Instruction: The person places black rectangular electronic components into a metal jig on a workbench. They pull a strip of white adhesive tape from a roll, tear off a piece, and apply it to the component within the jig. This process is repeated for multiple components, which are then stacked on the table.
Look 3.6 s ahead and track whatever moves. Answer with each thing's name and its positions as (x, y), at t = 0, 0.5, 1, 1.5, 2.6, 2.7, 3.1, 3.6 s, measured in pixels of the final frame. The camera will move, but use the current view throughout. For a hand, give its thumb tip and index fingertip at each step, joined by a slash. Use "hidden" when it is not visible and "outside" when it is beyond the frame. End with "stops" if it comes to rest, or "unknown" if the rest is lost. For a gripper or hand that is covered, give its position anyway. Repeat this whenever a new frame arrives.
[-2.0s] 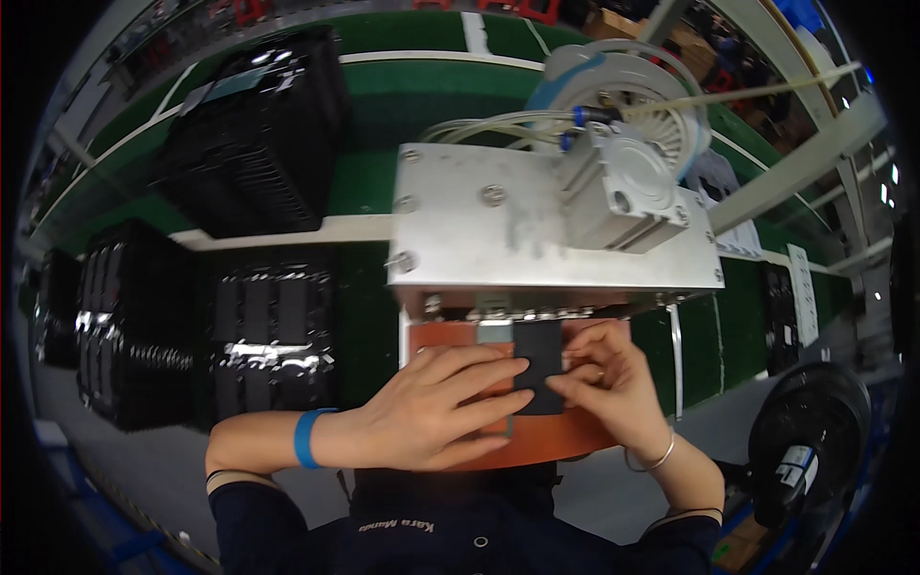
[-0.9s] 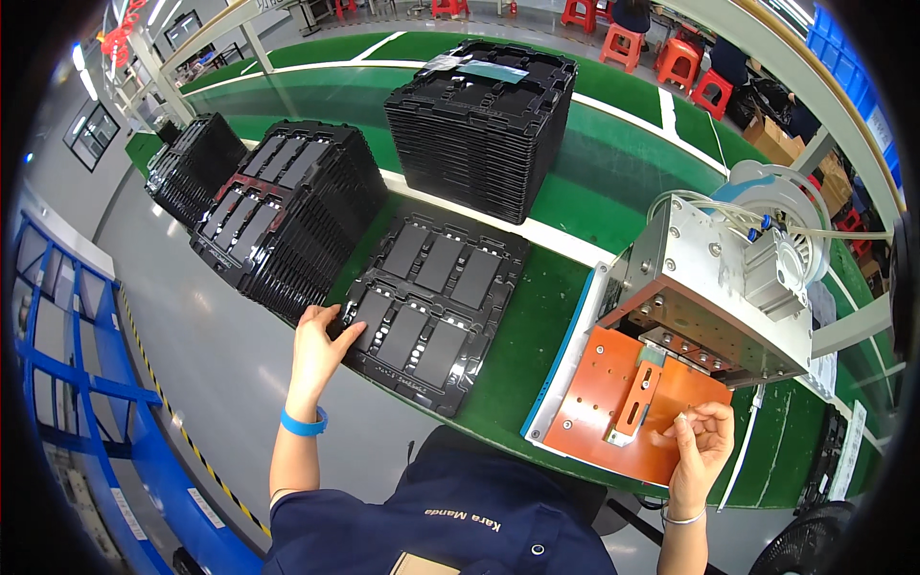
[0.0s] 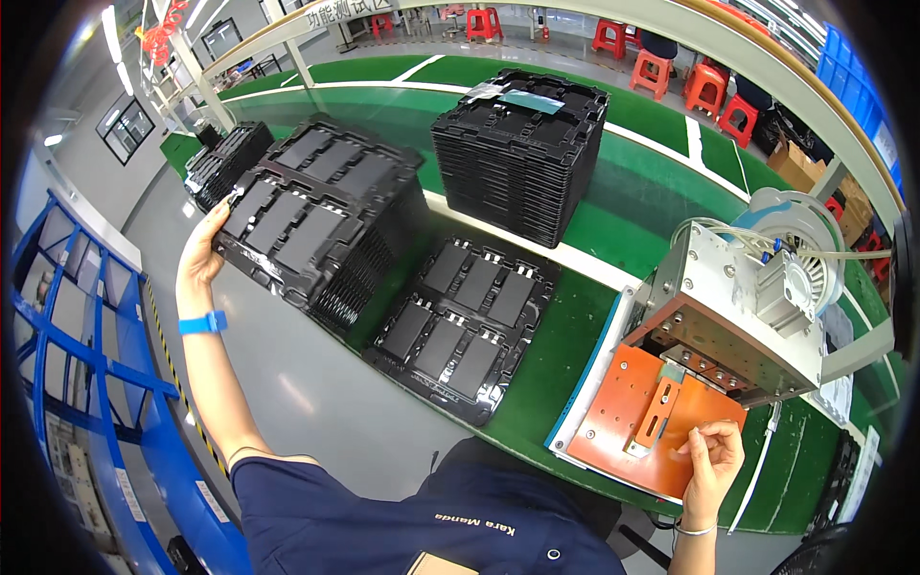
black rectangular component: (252, 206) (272, 214) (263, 217) stops
black rectangular component: (512, 299) (512, 299) (508, 304) (509, 306) (677, 436) stops
black rectangular component: (446, 266) (446, 266) (446, 266) (450, 268) (525, 334) stops
left hand: (226, 207)/(238, 194) (251, 215)/(255, 213) (407, 255)/(396, 238) (456, 268)/(430, 262) (605, 495)/(645, 456) (607, 512)/(654, 467) (606, 515)/(647, 471) (606, 512)/(644, 472)
right hand: (692, 433)/(701, 433) (681, 435)/(692, 424) (518, 298)/(520, 291) (511, 289)/(517, 283) (691, 439)/(691, 412) (685, 439)/(687, 411) (678, 436)/(685, 402) (679, 437)/(682, 404)

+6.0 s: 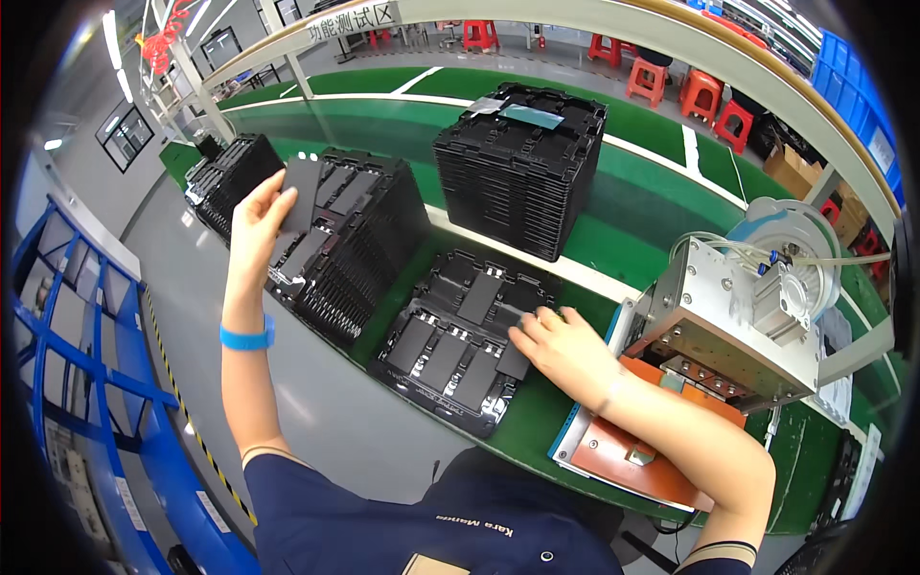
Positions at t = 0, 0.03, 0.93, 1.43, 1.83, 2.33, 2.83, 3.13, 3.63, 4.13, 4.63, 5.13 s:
black rectangular component: (299, 196) (308, 201) (440, 288) stops
black rectangular component: (515, 358) (516, 358) (510, 348) (665, 456) (661, 457) (662, 457) (662, 449) (672, 423) (674, 424) (679, 432) (621, 442) (525, 321)
left hand: (297, 197)/(293, 175) (300, 204)/(297, 181) (453, 308)/(455, 282) (564, 407)/(584, 378) (601, 516)/(644, 478) (604, 515)/(643, 478) (600, 504)/(647, 462) (614, 487)/(651, 445) (616, 483)/(647, 449) (642, 448)/(661, 420) (615, 444)/(597, 442) (520, 324)/(509, 326)
right hand: (543, 360)/(526, 342) (533, 352)/(519, 336) (531, 348)/(529, 331) (681, 474)/(679, 445) (679, 450)/(679, 425) (676, 449)/(676, 419) (645, 493)/(667, 460) (658, 467)/(677, 437) (659, 472)/(669, 439) (686, 450)/(708, 429) (661, 423)/(649, 418) (579, 429)/(617, 339)

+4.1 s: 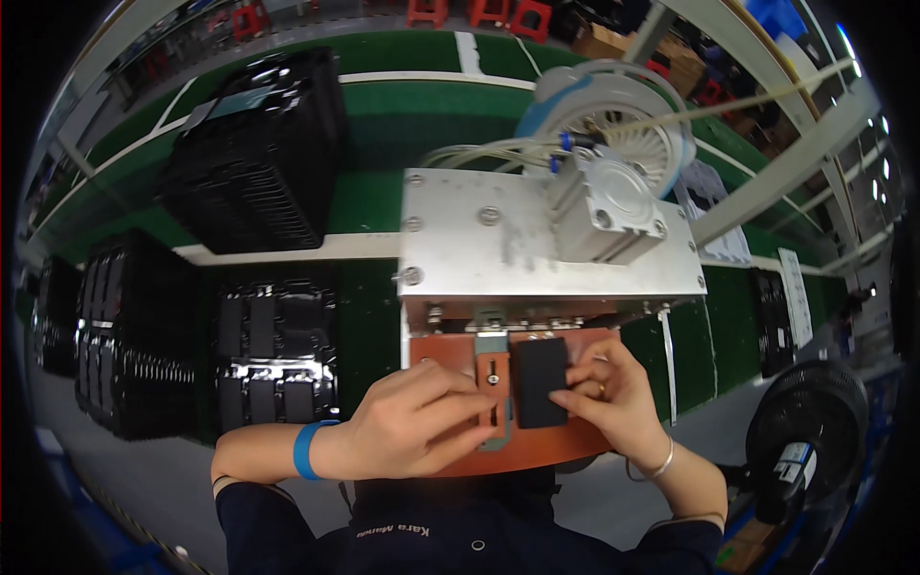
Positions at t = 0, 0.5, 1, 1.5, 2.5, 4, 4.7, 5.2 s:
black rectangular component: (540, 382) (460, 438) (303, 336) (301, 325) (299, 306) (325, 308) stops
black rectangular component: (232, 402) (232, 402) hidden hidden hidden (531, 405) (529, 375) (531, 373)
left hand: (490, 435)/(496, 398) (449, 449)/(430, 450) (300, 342)/(295, 346) (276, 313)/(252, 297) (299, 288)/(283, 312) (495, 513)/(523, 450) (490, 488)/(513, 414) (493, 479)/(509, 417)
right hand: (557, 400)/(575, 367) (497, 402)/(483, 398) (392, 456)/(378, 339) (318, 395)/(320, 385) (279, 409)/(281, 397) (545, 388)/(524, 364) (536, 428)/(537, 392) (537, 435)/(527, 402)

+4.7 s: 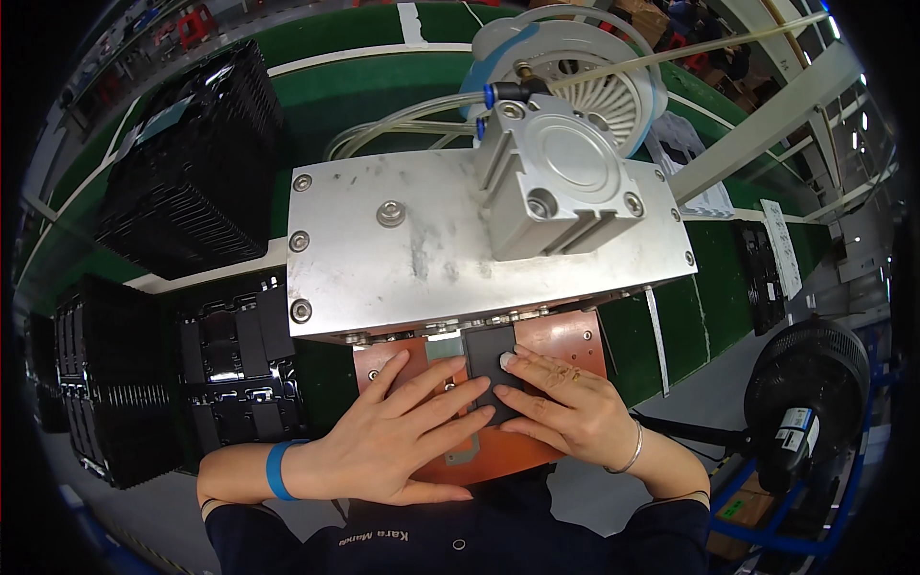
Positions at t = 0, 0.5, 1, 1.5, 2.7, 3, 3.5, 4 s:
black rectangular component: (276, 322) (276, 322) (276, 322) (276, 322) (500, 407) stops
black rectangular component: (493, 374) (495, 371) (506, 386) (196, 344) (192, 354) stops
left hand: (468, 498)/(482, 417) (470, 489)/(478, 420) (459, 460)/(457, 414) (205, 347)/(200, 331) (393, 490)/(388, 440) (480, 505)/(498, 435) (480, 510)/(497, 442) (468, 502)/(489, 428)
right hand: (511, 428)/(505, 391) (512, 436)/(494, 404) (533, 392)/(550, 358) (326, 395)/(300, 374) (539, 412)/(514, 390) (519, 381)/(499, 363) (517, 384)/(490, 363) (513, 450)/(512, 413)

